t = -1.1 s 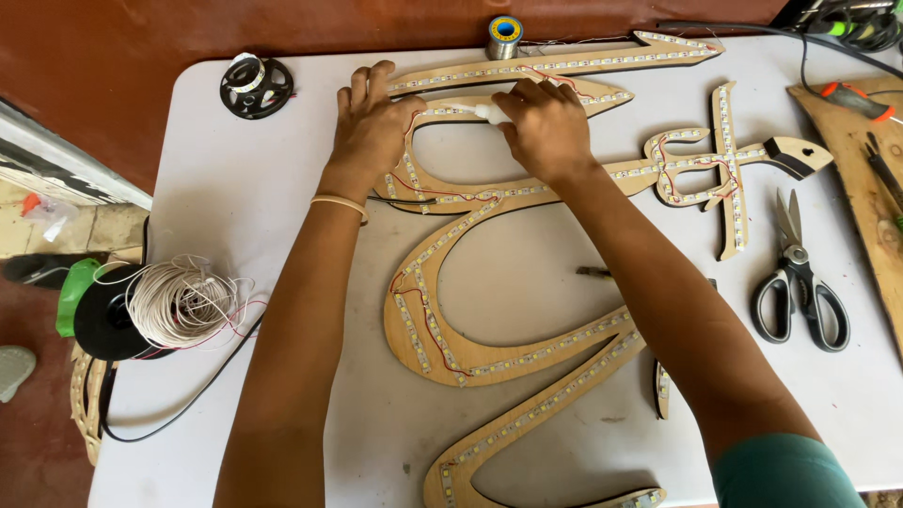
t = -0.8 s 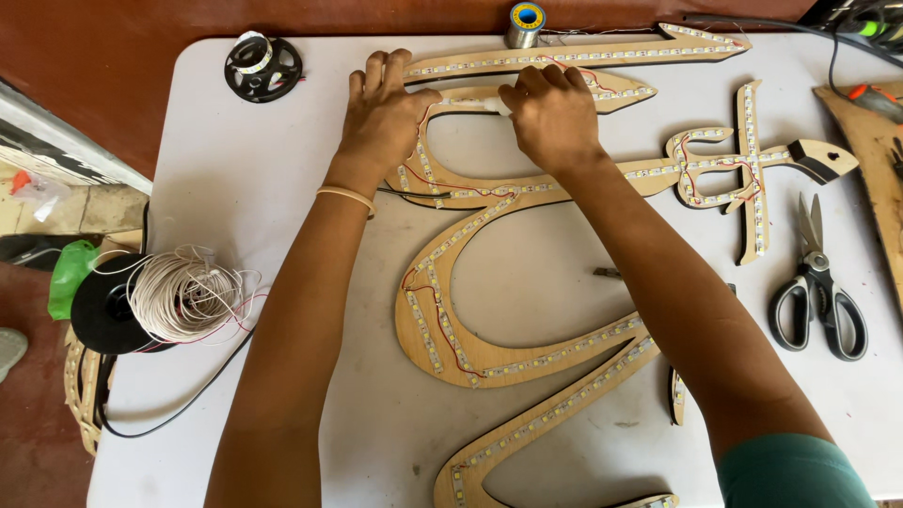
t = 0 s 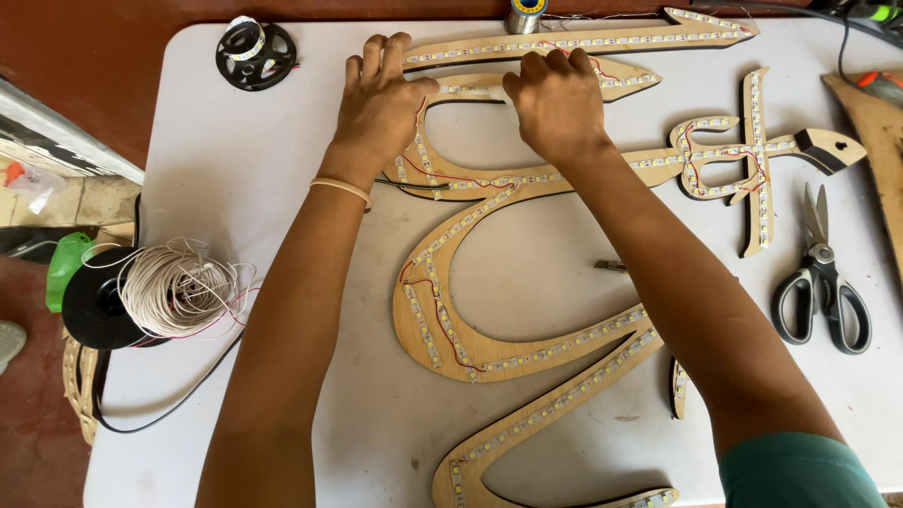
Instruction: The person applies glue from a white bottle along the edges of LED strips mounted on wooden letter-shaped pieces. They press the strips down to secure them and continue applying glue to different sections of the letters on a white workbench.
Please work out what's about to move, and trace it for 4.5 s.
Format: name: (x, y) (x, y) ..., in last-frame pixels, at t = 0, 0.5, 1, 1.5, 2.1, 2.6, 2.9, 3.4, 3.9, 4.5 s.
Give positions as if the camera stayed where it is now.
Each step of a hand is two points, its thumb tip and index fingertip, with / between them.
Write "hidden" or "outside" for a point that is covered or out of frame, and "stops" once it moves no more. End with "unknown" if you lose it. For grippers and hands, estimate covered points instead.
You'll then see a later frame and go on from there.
white glue bottle: (508, 93) (601, 110) (708, 174) (715, 183) (709, 183) (707, 184) (706, 185) (706, 185) (698, 187) (793, 163)
left hand: (410, 103)/(433, 96) (409, 103)/(454, 93) (407, 101)/(457, 88) (407, 107)/(456, 88) (422, 108)/(467, 84) (421, 108)/(466, 81) (421, 108)/(453, 77) (428, 82)/(445, 84) (436, 80)/(449, 74) (558, 128)/(564, 134)
right hand: (542, 98)/(522, 91) (600, 125)/(602, 88) (692, 186)/(713, 153) (701, 194)/(726, 165) (694, 197)/(715, 168) (693, 198)/(715, 167) (689, 198)/(710, 167) (690, 199)/(711, 168) (683, 200)/(702, 170) (773, 167)/(802, 148)

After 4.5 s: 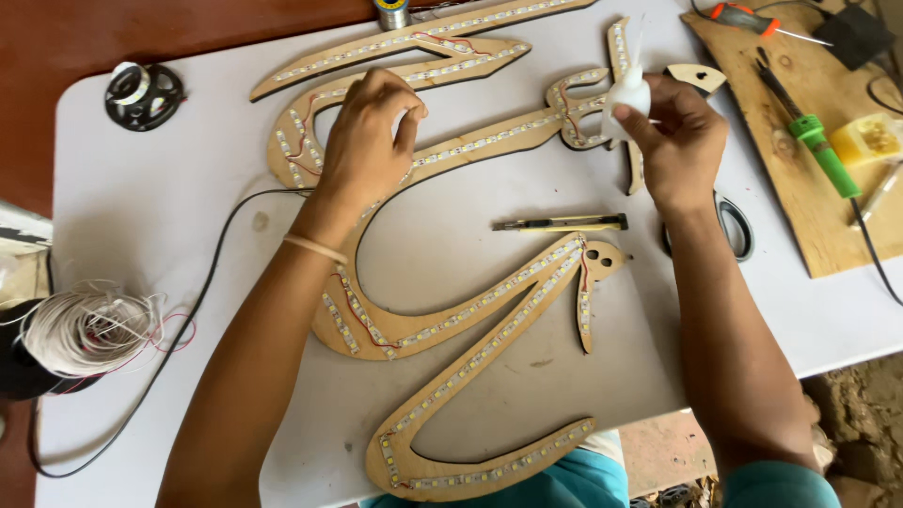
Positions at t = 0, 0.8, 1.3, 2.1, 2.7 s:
white glue bottle: (626, 102) (706, 115) (731, 108) (735, 119) (740, 133)
left hand: (410, 111)/(416, 116) (466, 173)/(459, 154) (460, 163)/(467, 149) (493, 219)/(502, 232) (502, 296)/(514, 275)
right hand: (617, 109)/(636, 86) (693, 122)/(712, 97) (716, 113)/(749, 106) (711, 148)/(758, 103) (569, 231)/(568, 220)

